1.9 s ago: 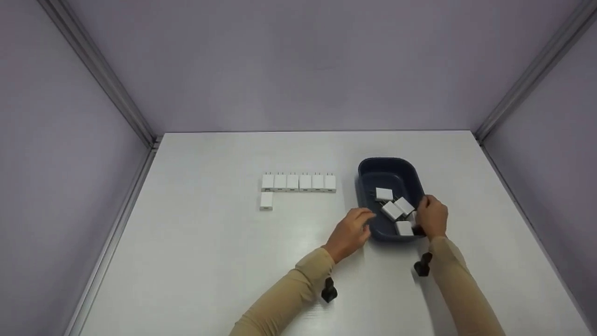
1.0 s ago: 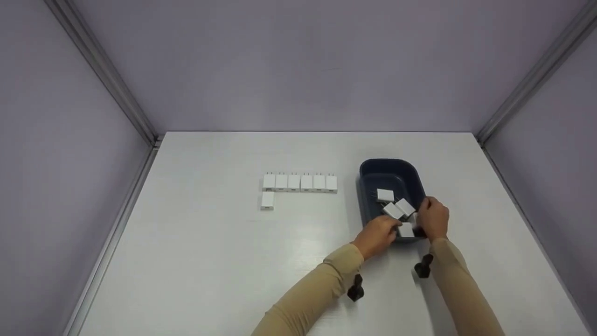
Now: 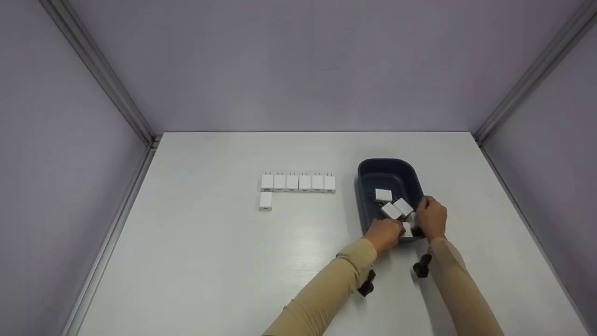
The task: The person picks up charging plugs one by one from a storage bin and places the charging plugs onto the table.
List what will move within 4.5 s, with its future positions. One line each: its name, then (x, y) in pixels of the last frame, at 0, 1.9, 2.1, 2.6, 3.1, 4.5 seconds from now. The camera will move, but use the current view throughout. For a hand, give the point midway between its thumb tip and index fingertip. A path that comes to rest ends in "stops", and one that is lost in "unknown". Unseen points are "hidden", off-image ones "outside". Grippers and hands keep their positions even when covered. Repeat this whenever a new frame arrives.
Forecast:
white charging plug: (407, 230) (394, 224) (395, 224) (398, 220) (395, 216) hidden
left hand: (401, 233) (389, 222) (390, 222) (399, 219) (397, 214) unknown

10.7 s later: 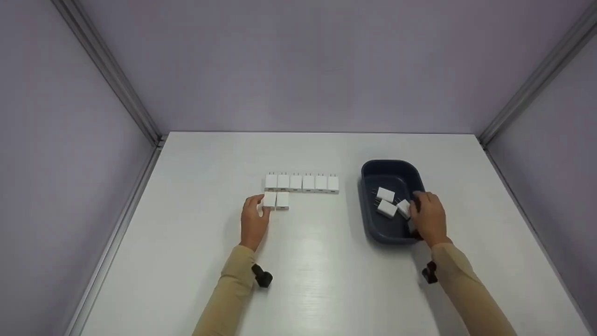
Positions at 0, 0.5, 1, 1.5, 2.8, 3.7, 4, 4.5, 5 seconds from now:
white charging plug: (387, 209) (387, 209) (385, 208) (384, 207) (385, 209) (377, 201) (371, 201) (350, 205) (326, 211)
left hand: (267, 199) (259, 202) (253, 204) (255, 206) (256, 208) (260, 211) (260, 212) (260, 208) (255, 203)
right hand: (411, 197) (392, 206) (391, 205) (389, 207) (388, 210) (380, 203) (372, 201) (351, 206) (329, 213)

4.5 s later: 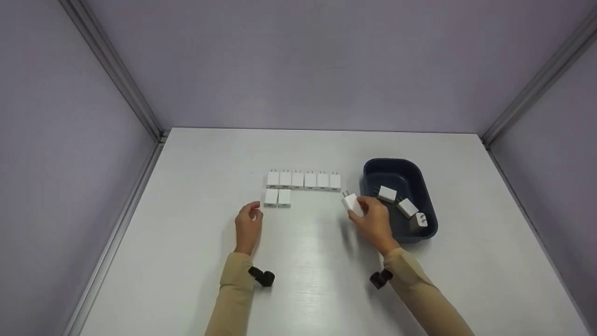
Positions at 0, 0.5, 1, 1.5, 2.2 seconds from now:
white charging plug: (352, 203) (328, 209) (315, 206) (311, 203) hidden
left hand: (262, 205) (257, 200) (272, 207) (286, 206) unknown
right hand: (353, 204) (331, 210) (317, 209) (313, 206) unknown

